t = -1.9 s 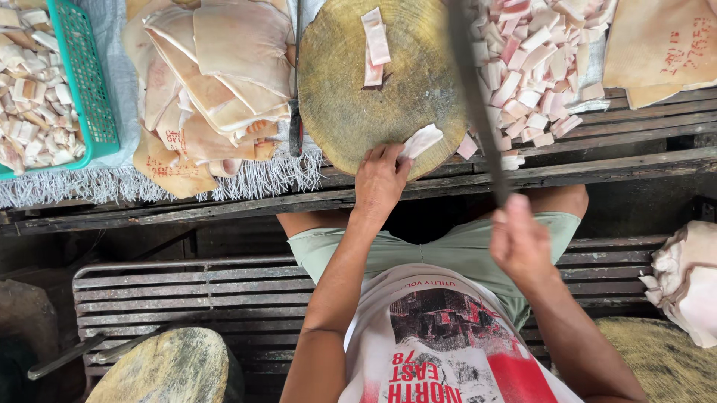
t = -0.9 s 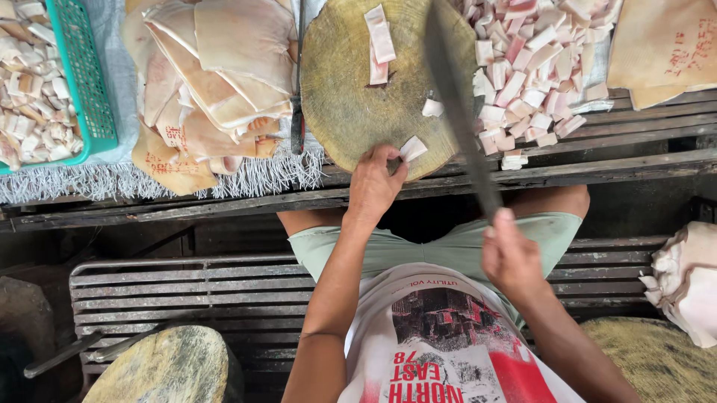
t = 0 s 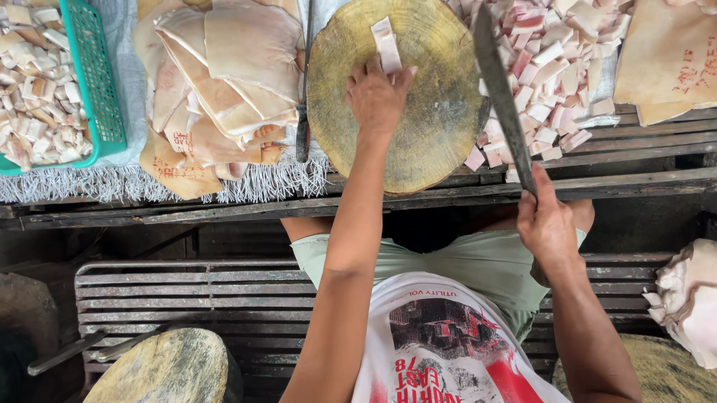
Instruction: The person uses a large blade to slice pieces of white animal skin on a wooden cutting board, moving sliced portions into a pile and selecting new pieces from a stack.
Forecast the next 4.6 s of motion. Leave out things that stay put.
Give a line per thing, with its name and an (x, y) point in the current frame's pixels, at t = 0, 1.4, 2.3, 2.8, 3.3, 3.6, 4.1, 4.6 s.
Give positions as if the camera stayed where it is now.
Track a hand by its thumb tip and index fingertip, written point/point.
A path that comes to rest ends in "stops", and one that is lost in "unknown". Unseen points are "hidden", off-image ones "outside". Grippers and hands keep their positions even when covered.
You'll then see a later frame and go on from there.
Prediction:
large steel blade with wooden handle: (507, 118) (491, 132) (449, 155) (441, 162) (430, 167) (441, 159) (500, 109) (478, 132)
pale pink skin strip: (387, 46) (428, 132) (418, 157) (410, 162) (409, 163) (421, 156) hidden hidden
skin strip with red patch: (383, 72) (383, 72) (383, 72) (383, 72) (383, 72) (383, 72) (390, 61) (422, 147)
left hand: (413, 70)/(372, 56) (435, 148)/(428, 129) (408, 177)/(403, 157) (404, 181)/(399, 166) (402, 193)/(394, 172) (359, 133)/(349, 120) (386, 83)/(374, 70) (413, 157)/(410, 143)
right hand: (526, 196)/(539, 163) (506, 214)/(519, 180) (492, 236)/(490, 199) (483, 233)/(478, 202) (477, 240)/(472, 208) (488, 244)/(490, 209) (524, 191)/(533, 158) (501, 213)/(511, 180)

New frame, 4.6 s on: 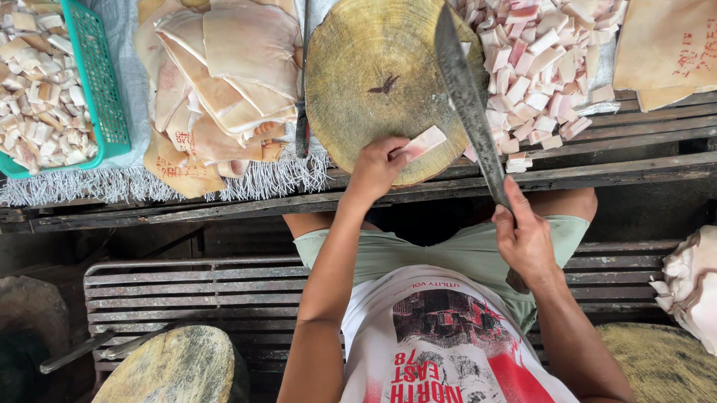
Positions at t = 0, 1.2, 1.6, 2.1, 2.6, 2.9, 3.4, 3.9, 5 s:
large steel blade with wooden handle: (477, 129) (436, 160) (420, 171) (425, 191) (508, 73) (436, 60) (417, 47) (422, 41) (430, 112)
skin strip with red patch: (419, 146) (400, 156) (397, 153) (398, 157) hidden hidden hidden hidden hidden
large white skin sheet: (251, 47) (251, 47) (251, 47) (251, 47) (251, 47) (251, 47) (251, 47) (249, 36) (398, 98)
left hand: (411, 155)/(409, 140) (396, 164)/(390, 148) (398, 171)/(384, 149) (393, 189)/(387, 183) (417, 141)/(409, 121) (400, 117)/(390, 88) (297, 75)/(269, 58) (239, 46)/(226, 47) (379, 150)/(364, 131)
right hand: (501, 210)/(510, 177) (483, 238)/(475, 202) (471, 242)/(460, 209) (486, 246)/(474, 216) (519, 148)/(529, 110) (448, 114)/(455, 74) (423, 86)/(434, 49) (431, 86)/(440, 49) (472, 188)/(469, 155)

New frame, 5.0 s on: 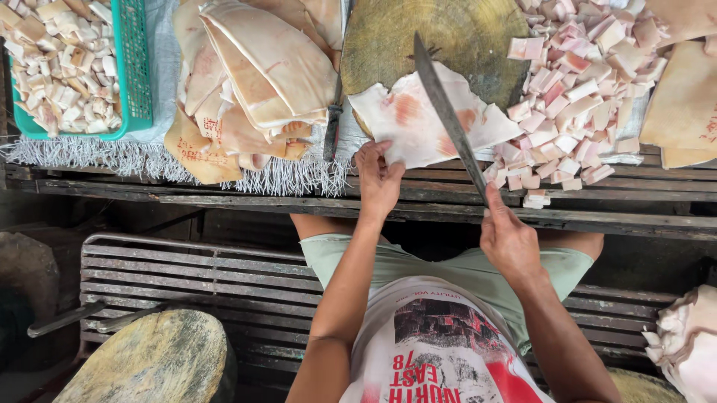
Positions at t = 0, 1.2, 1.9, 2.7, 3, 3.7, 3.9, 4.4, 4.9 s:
large steel blade with wooden handle: (458, 134) (458, 141) (462, 133) (461, 142) (485, 137) (457, 149) (507, 144) (542, 167) (539, 155)
large white skin sheet: (431, 118) (442, 110) (440, 121) (465, 127) (465, 127) (465, 127) (465, 127) (477, 128) (465, 105)
squarish skin piece with red stain: hidden hidden hidden (403, 134) (364, 107) (336, 118) (358, 60) (342, 82) (342, 82)
left hand: (401, 163)/(390, 144) (425, 139)/(402, 128) (414, 160)/(397, 155) (397, 159)/(380, 149) (341, 97)/(329, 86) (317, 102)/(304, 87) (352, 53)/(327, 25) (454, 144)/(468, 84) (472, 111)/(454, 85)
right hand: (488, 214)/(491, 182) (488, 228)/(494, 189) (487, 213)/(494, 180) (490, 213)/(493, 170) (499, 214)/(510, 175) (482, 217)/(491, 177) (505, 221)/(524, 182) (530, 232)/(555, 199) (528, 225)/(553, 191)

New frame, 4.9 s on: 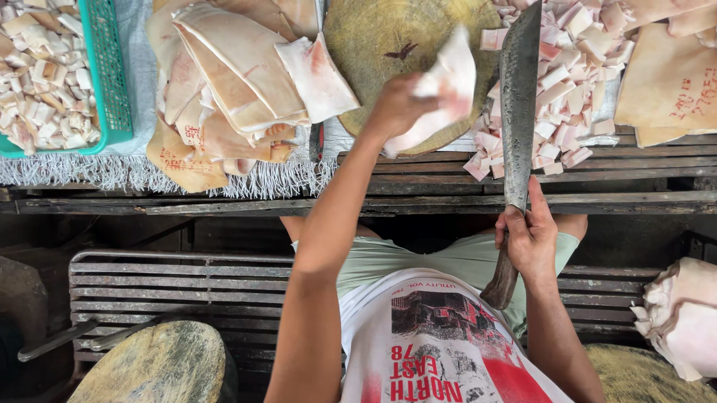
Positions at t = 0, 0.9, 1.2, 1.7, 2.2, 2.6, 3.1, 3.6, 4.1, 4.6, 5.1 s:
large steel blade with wooden handle: (516, 140) (466, 119) (461, 123) (457, 126) (615, 129) (475, 107) (445, 122) (595, 112) (431, 129) (485, 117) (524, 127)
large white skin sheet: (439, 95) (413, 130) (417, 135) (413, 135) (417, 127) (406, 134) (417, 136) (419, 129) (423, 135) (431, 127) (442, 126)
left hand: (448, 101)/(428, 76) (396, 126)/(388, 117) (398, 143)/(387, 141) (393, 140)/(386, 141) (400, 137)/(395, 137) (394, 133)/(386, 121) (400, 131)/(383, 109) (403, 129)/(387, 113) (407, 128)/(394, 108) (430, 120)/(428, 111) (420, 143)/(455, 99)
right hand: (511, 210)/(533, 175) (481, 199)/(492, 164) (482, 203)/(489, 168) (484, 205)/(487, 166) (542, 206)/(573, 192) (495, 190)/(503, 153) (479, 199)/(480, 163) (547, 209)/(593, 192) (466, 202)/(464, 161) (491, 186)/(501, 142) (515, 197)/(541, 160)

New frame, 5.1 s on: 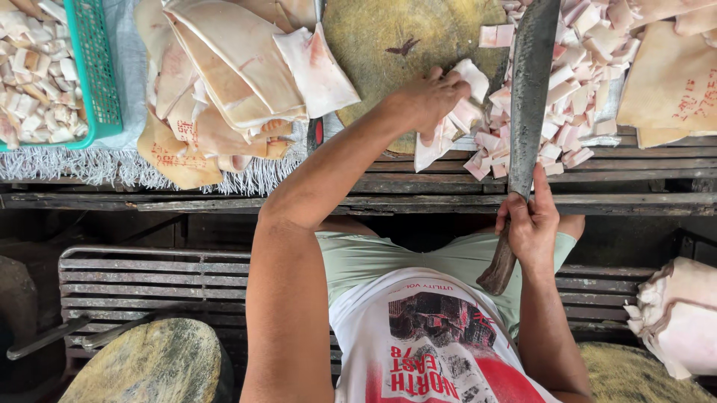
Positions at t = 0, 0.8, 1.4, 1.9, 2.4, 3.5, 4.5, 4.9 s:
large steel blade with wooden handle: (525, 129) (472, 113) (468, 109) (498, 113) (531, 107) (451, 112) (433, 123) (559, 117)
large white skin sheet: (443, 125) (382, 38) (372, 41) stops
squarish skin piece with red stain: (316, 69) (316, 69) (319, 70) (420, 112) (414, 125) (422, 120) (414, 126) (419, 120)
left hand: (419, 142)/(456, 98) (367, 43)/(343, 16) (326, 79)/(322, 77) (401, 123)/(398, 107) (390, 137)/(394, 116) (394, 122)/(391, 106) (400, 125)/(387, 109) (393, 123)/(381, 109)
right hand: (514, 200)/(541, 162) (475, 186)/(492, 146) (487, 182)/(493, 149) (503, 191)/(519, 159) (522, 208)/(548, 179) (481, 198)/(491, 158) (464, 208)/(466, 171) (536, 217)/(574, 194)

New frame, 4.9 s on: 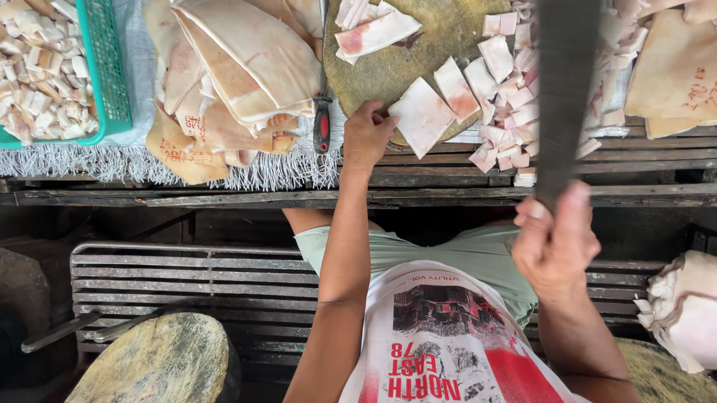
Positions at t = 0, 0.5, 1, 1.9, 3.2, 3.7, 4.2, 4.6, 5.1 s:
large steel blade with wooden handle: (562, 106) (455, 127) (540, 115) (488, 102) (559, 97) (475, 106) (526, 94) (519, 99) (478, 117)
squarish skin piece with red stain: (421, 115) (422, 125) (458, 109) (445, 92) (361, 54) stops
small white skin offcut: (495, 58) (495, 58) (495, 58) hidden (494, 75) (453, 115) (445, 117) (441, 117) (445, 113)
left hand: (396, 119)/(383, 105) (420, 131)/(402, 105) (432, 120)/(492, 76) (428, 117)/(435, 87) (470, 64)/(489, 60) (440, 129)/(439, 105) (430, 136)/(427, 120) (431, 136)/(426, 123) (423, 131)/(417, 112)
right hand: (541, 207)/(579, 182) (480, 197)/(486, 159) (526, 193)/(553, 158) (487, 171)/(504, 135) (538, 169)/(567, 135) (493, 191)/(504, 156) (509, 198)/(532, 167) (529, 210)/(548, 180) (497, 207)/(508, 170)

